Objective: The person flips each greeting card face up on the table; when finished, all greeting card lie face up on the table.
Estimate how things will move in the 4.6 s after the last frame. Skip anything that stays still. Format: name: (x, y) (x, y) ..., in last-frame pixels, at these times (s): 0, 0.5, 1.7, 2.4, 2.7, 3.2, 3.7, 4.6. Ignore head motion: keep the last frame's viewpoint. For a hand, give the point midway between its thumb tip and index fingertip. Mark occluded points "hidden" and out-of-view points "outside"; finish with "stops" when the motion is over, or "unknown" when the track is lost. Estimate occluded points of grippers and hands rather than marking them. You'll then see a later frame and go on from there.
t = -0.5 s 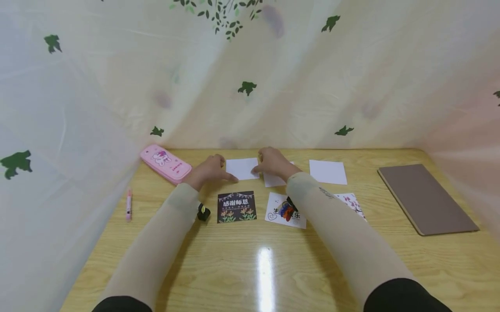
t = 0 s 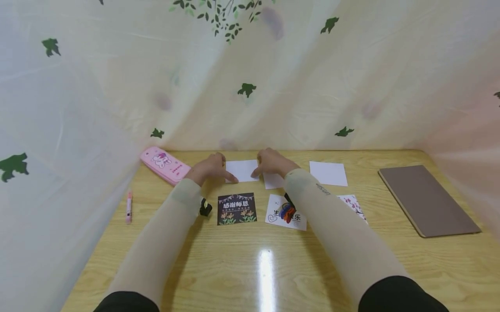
white plum blossom greeting card: (242, 171) (242, 171) (242, 169) (240, 168) (239, 167) (238, 162) (239, 157) (239, 155)
left hand: (231, 171) (232, 171) (232, 168) (229, 167) (227, 162) (226, 154) (225, 152) (224, 156)
right hand: (256, 172) (255, 168) (256, 166) (255, 161) (254, 160) (255, 153) (257, 151) (260, 154)

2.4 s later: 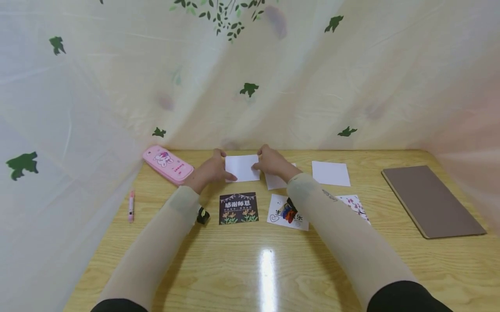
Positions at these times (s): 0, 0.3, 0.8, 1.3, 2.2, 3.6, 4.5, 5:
white plum blossom greeting card: (242, 168) (241, 168) (240, 163) (242, 158) (242, 157) (254, 165) (250, 164) (247, 170)
left hand: (231, 166) (229, 162) (227, 154) (227, 152) (226, 156) (234, 170) (229, 153) (229, 160)
right hand: (257, 161) (256, 159) (257, 153) (259, 151) (262, 154) (263, 153) (264, 153) (260, 158)

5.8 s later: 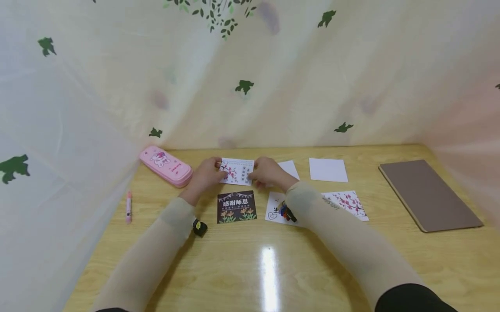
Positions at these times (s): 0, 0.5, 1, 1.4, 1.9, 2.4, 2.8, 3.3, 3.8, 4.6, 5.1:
white plum blossom greeting card: (237, 172) (237, 169) (244, 164) stops
white plum blossom greeting card: (287, 170) (287, 170) (287, 170) (287, 170) (287, 170) (289, 169) (288, 168) (289, 168) (290, 167) (286, 166) (286, 158)
left hand: (225, 166) (224, 167) (241, 161) (258, 166) (269, 173) (268, 176) (267, 176) (268, 175) (269, 173) (267, 163) (266, 149)
right hand: (251, 176) (251, 175) (267, 157) (283, 157) (291, 164) (291, 170) (292, 170) (291, 167) (294, 163) (294, 160) (295, 151)

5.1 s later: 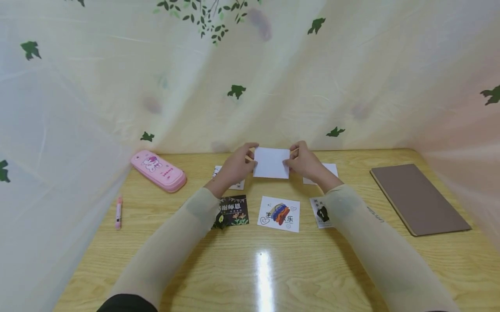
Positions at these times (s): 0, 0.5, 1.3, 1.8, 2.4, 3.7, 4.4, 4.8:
left hand: (258, 153) (258, 153) (255, 152) (258, 155) (261, 164) (255, 156) (257, 160) (260, 165)

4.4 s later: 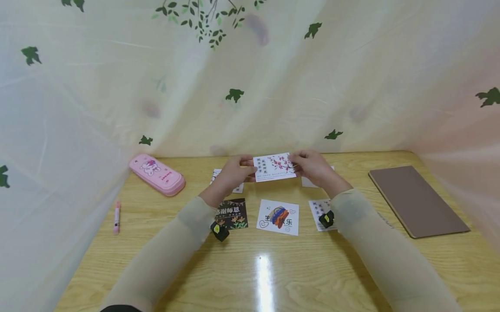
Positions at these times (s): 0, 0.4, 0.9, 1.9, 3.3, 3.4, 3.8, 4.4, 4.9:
white plum blossom greeting card: (274, 167) (276, 173) (276, 178) (276, 179) (273, 182) stops
left hand: (256, 163) (258, 168) (258, 174) (258, 182) (304, 169) (305, 169) (304, 171) stops
right hand: (289, 158) (288, 165) (287, 173) (286, 171) (330, 169) stops

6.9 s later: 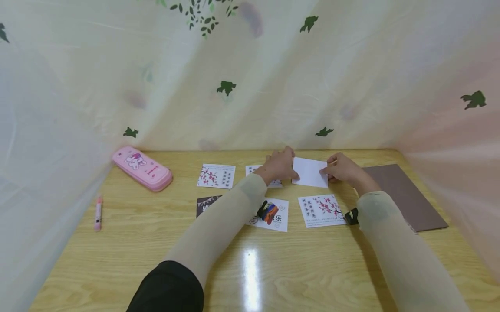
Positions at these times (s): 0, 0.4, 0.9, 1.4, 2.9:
white greeting card: (310, 172) (310, 172) (312, 171) (312, 165) (313, 160)
right hand: (325, 167) (325, 168) (328, 165) (329, 158) (329, 157)

